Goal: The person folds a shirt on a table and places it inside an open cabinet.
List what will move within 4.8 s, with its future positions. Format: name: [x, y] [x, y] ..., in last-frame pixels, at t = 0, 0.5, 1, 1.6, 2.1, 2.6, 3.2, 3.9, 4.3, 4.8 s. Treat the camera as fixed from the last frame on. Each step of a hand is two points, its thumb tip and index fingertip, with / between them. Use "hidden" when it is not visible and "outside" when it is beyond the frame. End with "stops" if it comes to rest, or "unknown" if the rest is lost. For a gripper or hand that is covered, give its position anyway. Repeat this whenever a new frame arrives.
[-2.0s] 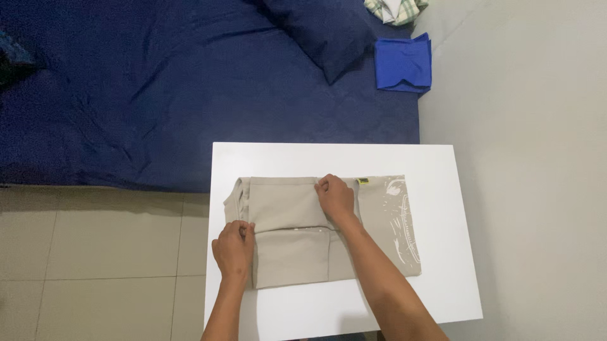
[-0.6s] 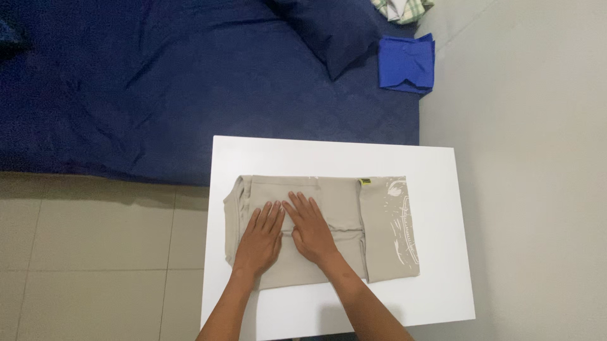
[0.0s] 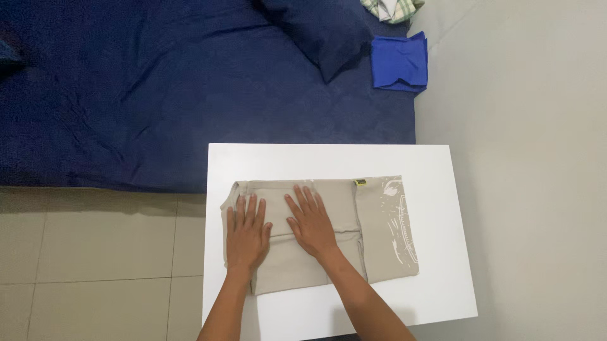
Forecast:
beige printed T-shirt: [319, 233] [323, 231] [318, 225] [315, 226] [320, 229] [323, 229] [351, 218] [358, 228] [359, 226] [354, 223]
left hand: [272, 224]/[266, 201] [248, 228]/[242, 217] [255, 251]/[245, 245] [252, 245]/[242, 235] [281, 240]/[275, 217] [280, 238]/[268, 215] [384, 242]/[381, 232] [403, 251]/[389, 249] [408, 249]/[384, 234] [398, 245]/[385, 246]
right hand: [287, 219]/[286, 195] [325, 210]/[324, 199] [323, 236]/[330, 241] [309, 232]/[318, 220] [287, 239]/[286, 216] [305, 239]/[309, 211] [397, 185]/[392, 163] [401, 189]/[395, 180] [402, 186]/[397, 180] [404, 191]/[399, 182]

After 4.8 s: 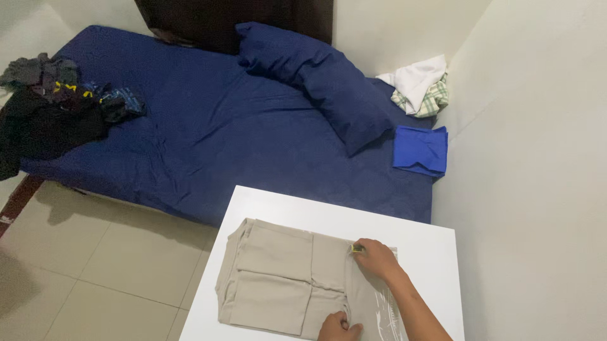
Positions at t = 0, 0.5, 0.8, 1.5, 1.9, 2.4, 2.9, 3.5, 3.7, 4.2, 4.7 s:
beige printed T-shirt: [309, 283] [310, 282] [312, 281] [317, 291] [316, 288] [314, 280] [298, 264] [288, 260] [284, 251] [284, 245] [280, 250]
left hand: [359, 330]/[347, 330] [360, 321]/[351, 320] [362, 321]/[351, 307] [374, 308]/[359, 294] [338, 325]/[330, 311] [305, 304]/[303, 296] [267, 283]/[266, 276] [235, 284]/[234, 276] [237, 278]/[229, 260] [261, 260]/[249, 240] [257, 259]/[246, 239]
right hand: [356, 256]/[356, 248] [360, 259]/[362, 245] [359, 258]/[361, 252] [364, 267]/[361, 261] [344, 257]/[341, 250] [319, 242]/[317, 238] [287, 222]/[285, 219] [257, 220]/[254, 211] [252, 216]/[246, 200] [245, 224]/[243, 202] [276, 223]/[276, 205]

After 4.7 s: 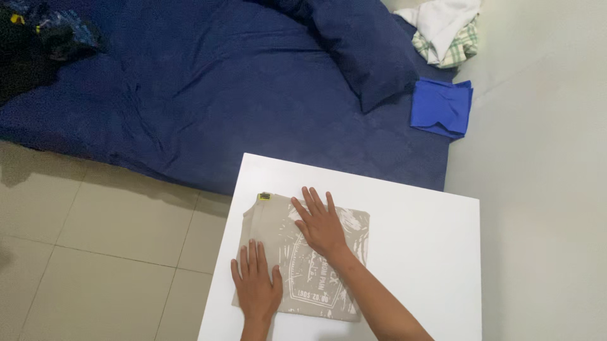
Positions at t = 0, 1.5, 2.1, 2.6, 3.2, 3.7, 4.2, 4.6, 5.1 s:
beige printed T-shirt: [303, 258] [297, 248] [279, 248] [289, 246] [284, 261] [287, 255] [285, 250] [289, 251] [289, 257]
left hand: [277, 267]/[260, 243] [285, 251]/[287, 226] [230, 256]/[221, 234] [261, 281]/[264, 250] [238, 309]/[244, 274] [228, 302]/[242, 281] [230, 297]/[238, 281] [236, 296]/[241, 277] [221, 246]/[212, 221]
right hand: [296, 223]/[294, 199] [290, 238]/[297, 213] [317, 246]/[339, 224] [264, 271]/[274, 243] [314, 292]/[326, 265] [316, 300]/[339, 277] [238, 306]/[245, 272] [261, 288]/[249, 265] [275, 282]/[269, 259]

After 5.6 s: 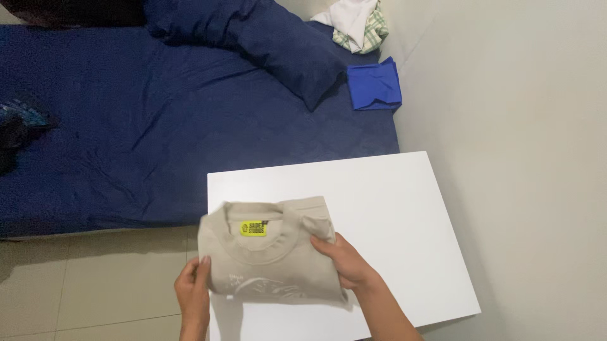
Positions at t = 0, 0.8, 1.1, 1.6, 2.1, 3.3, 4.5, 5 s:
beige printed T-shirt: [272, 260] [271, 251] [264, 240] [263, 235] [263, 234] [267, 231] [284, 208] [281, 193]
left hand: [210, 260]/[216, 259] [226, 231]/[223, 238] [214, 215]/[202, 209] [206, 208]/[195, 202] [199, 212]/[195, 206] [205, 224]/[181, 217] [278, 271]/[254, 258] [269, 258]/[248, 238]
right hand: [312, 237]/[300, 227] [294, 197]/[297, 187] [282, 180]/[285, 166] [276, 176]/[274, 158] [281, 165]/[280, 162] [259, 190]/[258, 162] [278, 253]/[271, 228] [271, 252]/[260, 229]

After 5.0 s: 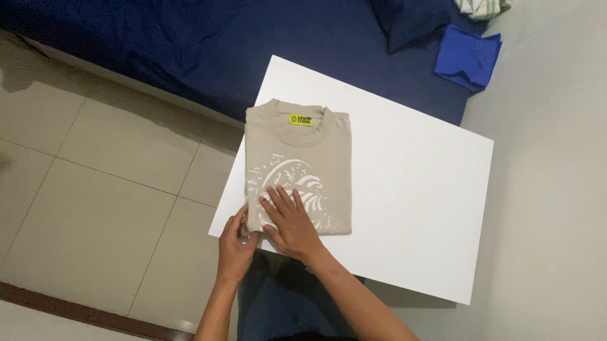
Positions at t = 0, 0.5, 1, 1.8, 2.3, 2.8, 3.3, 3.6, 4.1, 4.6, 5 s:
beige printed T-shirt: [299, 170] [302, 174] [302, 175] [297, 168] [280, 169] [247, 158] [229, 165] [238, 180] [259, 221] [262, 252] [264, 258]
left hand: [259, 232]/[245, 202] [268, 231]/[258, 218] [264, 235]/[252, 225] [256, 237]/[249, 235] [237, 225]/[228, 217] [205, 125]/[186, 93] [190, 124]/[169, 93] [190, 131]/[170, 104] [200, 172]/[206, 178] [213, 200]/[205, 192] [209, 212]/[205, 201]
right hand: [264, 227]/[263, 198] [268, 217]/[263, 211] [270, 216]/[268, 186] [268, 211]/[262, 185] [259, 214]/[252, 194] [225, 126]/[223, 88] [245, 116]/[243, 84] [251, 128]/[260, 94] [314, 166]/[331, 161] [313, 192]/[317, 186] [323, 207]/[326, 197]

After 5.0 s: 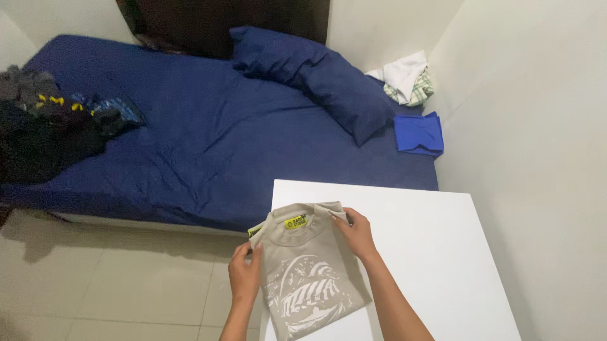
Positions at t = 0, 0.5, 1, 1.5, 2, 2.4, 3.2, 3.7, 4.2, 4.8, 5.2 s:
beige printed T-shirt: [307, 270] [313, 264] [284, 226] [195, 199] [142, 163] [127, 119] [46, 46] outside outside outside outside
left hand: [259, 246]/[255, 242] [262, 256]/[259, 252] [227, 252]/[221, 248] [121, 225]/[112, 219] [53, 187]/[46, 186] [40, 149]/[35, 157] outside outside outside outside outside
right hand: [335, 219]/[335, 213] [346, 217]/[343, 209] [326, 183]/[322, 170] [240, 148]/[238, 135] [183, 101]/[179, 89] [160, 55]/[153, 44] outside outside outside outside outside

